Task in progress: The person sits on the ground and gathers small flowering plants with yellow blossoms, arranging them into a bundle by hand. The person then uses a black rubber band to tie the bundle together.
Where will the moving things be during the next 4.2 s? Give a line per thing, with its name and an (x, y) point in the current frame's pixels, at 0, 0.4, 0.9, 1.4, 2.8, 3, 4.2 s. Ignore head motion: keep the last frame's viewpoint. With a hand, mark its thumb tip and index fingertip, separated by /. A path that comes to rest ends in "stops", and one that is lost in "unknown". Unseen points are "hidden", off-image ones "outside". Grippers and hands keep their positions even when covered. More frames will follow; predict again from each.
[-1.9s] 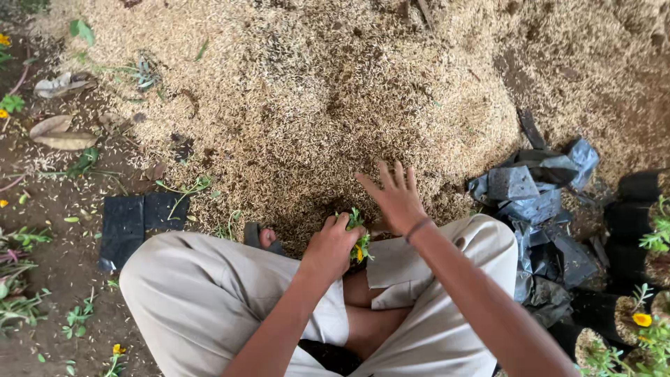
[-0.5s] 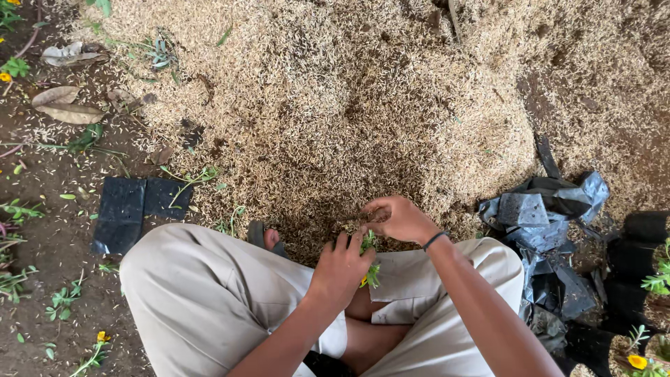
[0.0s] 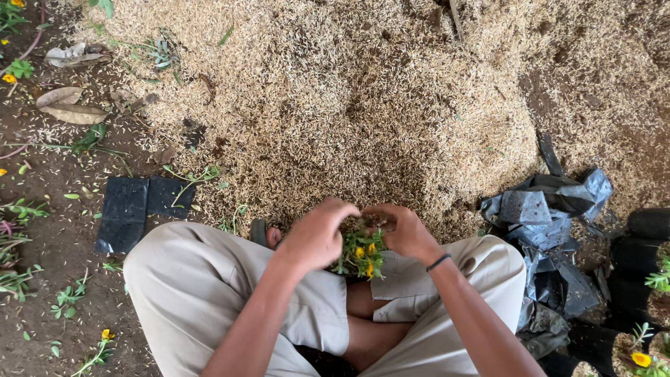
bunch of yellow-flowered plants: (359, 254) (356, 257) (364, 261) (369, 260) (358, 234) (360, 221) (354, 208)
black soil-filled planter bag: (361, 228) (358, 228) hidden hidden (356, 245) stops
left hand: (341, 240)/(360, 218) (354, 226)/(354, 219) (353, 228)/(349, 226) (346, 230)/(351, 226) (342, 213)/(352, 193) (346, 245)/(366, 180) (360, 221)/(362, 201)
right hand: (380, 233)/(364, 212) (379, 232)/(366, 216) (387, 233)/(372, 227) (386, 231)/(386, 232) (380, 218)/(373, 207) (380, 219)/(374, 206) (437, 202)/(435, 188)

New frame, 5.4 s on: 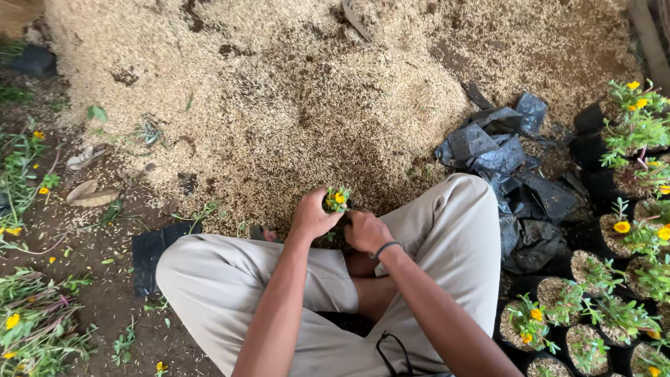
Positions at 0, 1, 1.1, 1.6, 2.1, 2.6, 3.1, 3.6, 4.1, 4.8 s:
bunch of yellow-flowered plants: (336, 200) (339, 201) (338, 203) (339, 197) (335, 197) (338, 204) (332, 225) (338, 218) (336, 207) (336, 211)
left hand: (343, 211)/(333, 193) (329, 221)/(328, 184) (329, 219)/(330, 182) (333, 211)/(328, 186) (332, 210)/(323, 192) (325, 220)/(329, 195) (321, 231)/(336, 211) (330, 230)/(342, 199) (332, 219)/(333, 202) (332, 225)/(329, 212)
right hand: (345, 227)/(346, 216) (341, 229)/(340, 223) (340, 231)/(338, 222) (341, 239)/(335, 223) (340, 236)/(341, 211) (349, 213)/(353, 207) (350, 230)/(353, 223) (351, 209)/(355, 202) (352, 211)/(356, 206) (350, 205)/(355, 210)

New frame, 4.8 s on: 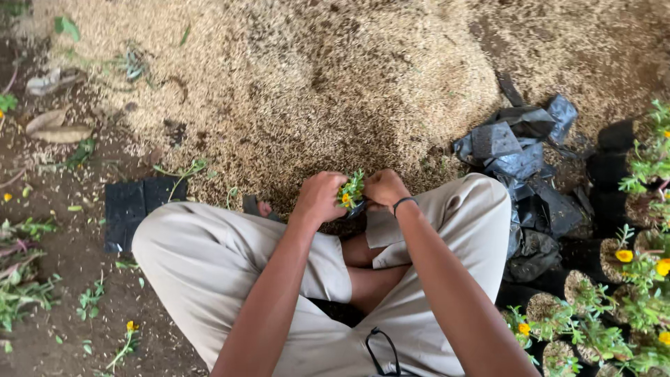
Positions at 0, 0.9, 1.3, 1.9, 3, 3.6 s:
bunch of yellow-flowered plants: (351, 192) (355, 207) (354, 205) (355, 191) (358, 185) (358, 178)
black soil-filled planter bag: (353, 215) (348, 227) (346, 232) (346, 225) stops
left hand: (343, 206)/(343, 191) (342, 215)/(341, 205) (347, 209)/(346, 200) (342, 203)/(347, 183) (344, 198)/(342, 188) (348, 192)/(343, 180)
right hand: (363, 186)/(367, 192) (373, 217)/(377, 202) (371, 195)/(376, 191) (362, 209)/(363, 191) (379, 174)/(371, 160) (376, 198)/(364, 192)

